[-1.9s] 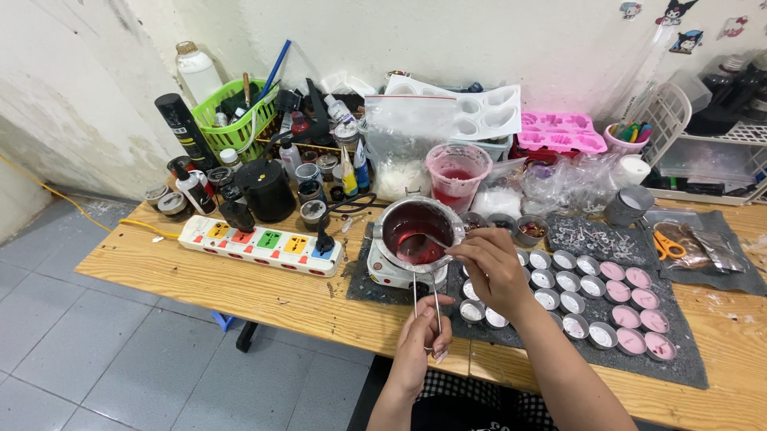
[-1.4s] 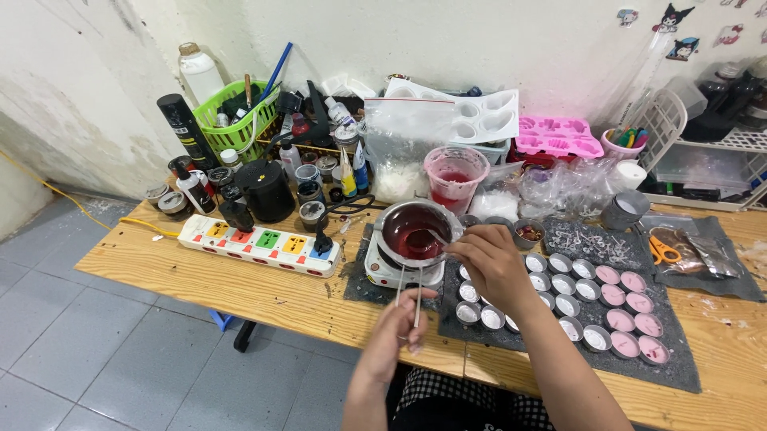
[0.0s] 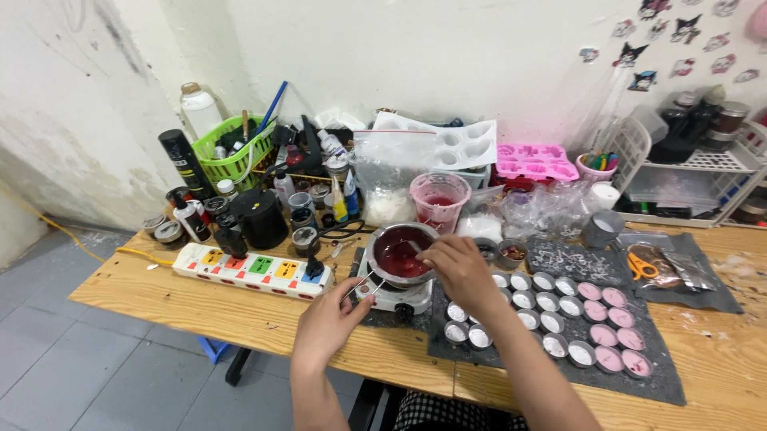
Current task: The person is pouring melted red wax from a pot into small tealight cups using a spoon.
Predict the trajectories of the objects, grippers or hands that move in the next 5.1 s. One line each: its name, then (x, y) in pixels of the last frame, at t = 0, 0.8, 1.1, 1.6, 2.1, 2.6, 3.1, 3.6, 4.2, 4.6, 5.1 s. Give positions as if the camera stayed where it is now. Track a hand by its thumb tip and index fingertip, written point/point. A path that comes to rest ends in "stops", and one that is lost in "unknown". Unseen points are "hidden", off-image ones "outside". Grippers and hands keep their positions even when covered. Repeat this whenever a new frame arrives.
metal spoon: (415, 251) (424, 256) (419, 253) (421, 257) (422, 255) (423, 259) (430, 250) (424, 253) (424, 250) (422, 248) (431, 251)
right hand: (425, 263)/(423, 255) (442, 266)/(439, 262) (434, 269)/(431, 261) (437, 265)/(436, 260) (437, 264)/(433, 262) (437, 267)/(436, 265) (446, 265)/(443, 257) (443, 267)/(439, 261) (445, 264)/(444, 260) (440, 265)/(436, 256) (452, 263)/(449, 257)

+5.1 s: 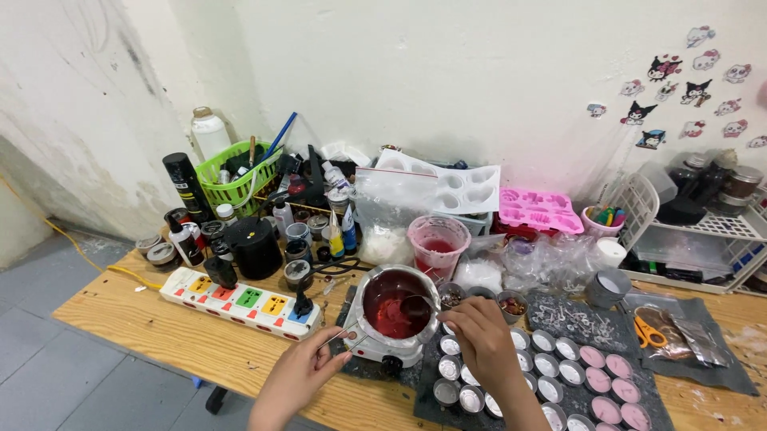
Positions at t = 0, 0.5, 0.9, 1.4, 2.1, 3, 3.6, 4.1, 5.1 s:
metal spoon: (425, 306) (422, 305) (428, 319) (432, 314) (424, 295) (423, 317) (421, 304) (415, 308) (408, 311)
right hand: (448, 322)/(444, 315) (445, 321)/(441, 314) (456, 297)/(443, 306) (467, 297)/(451, 303) (461, 311)/(453, 308) (448, 327)/(445, 324) (438, 327)/(436, 318) (428, 331)/(426, 321) (423, 333)/(423, 323)

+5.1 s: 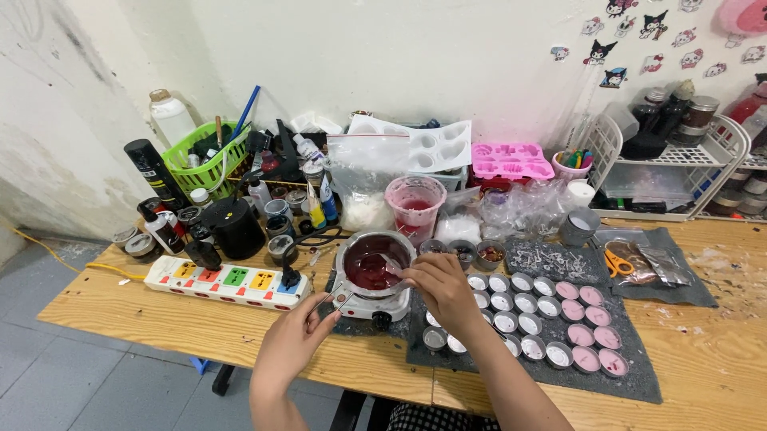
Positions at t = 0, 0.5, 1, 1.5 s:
left hand: (338, 318)/(326, 299) (350, 327)/(335, 312) (388, 331)/(369, 321) (426, 317)/(427, 311)

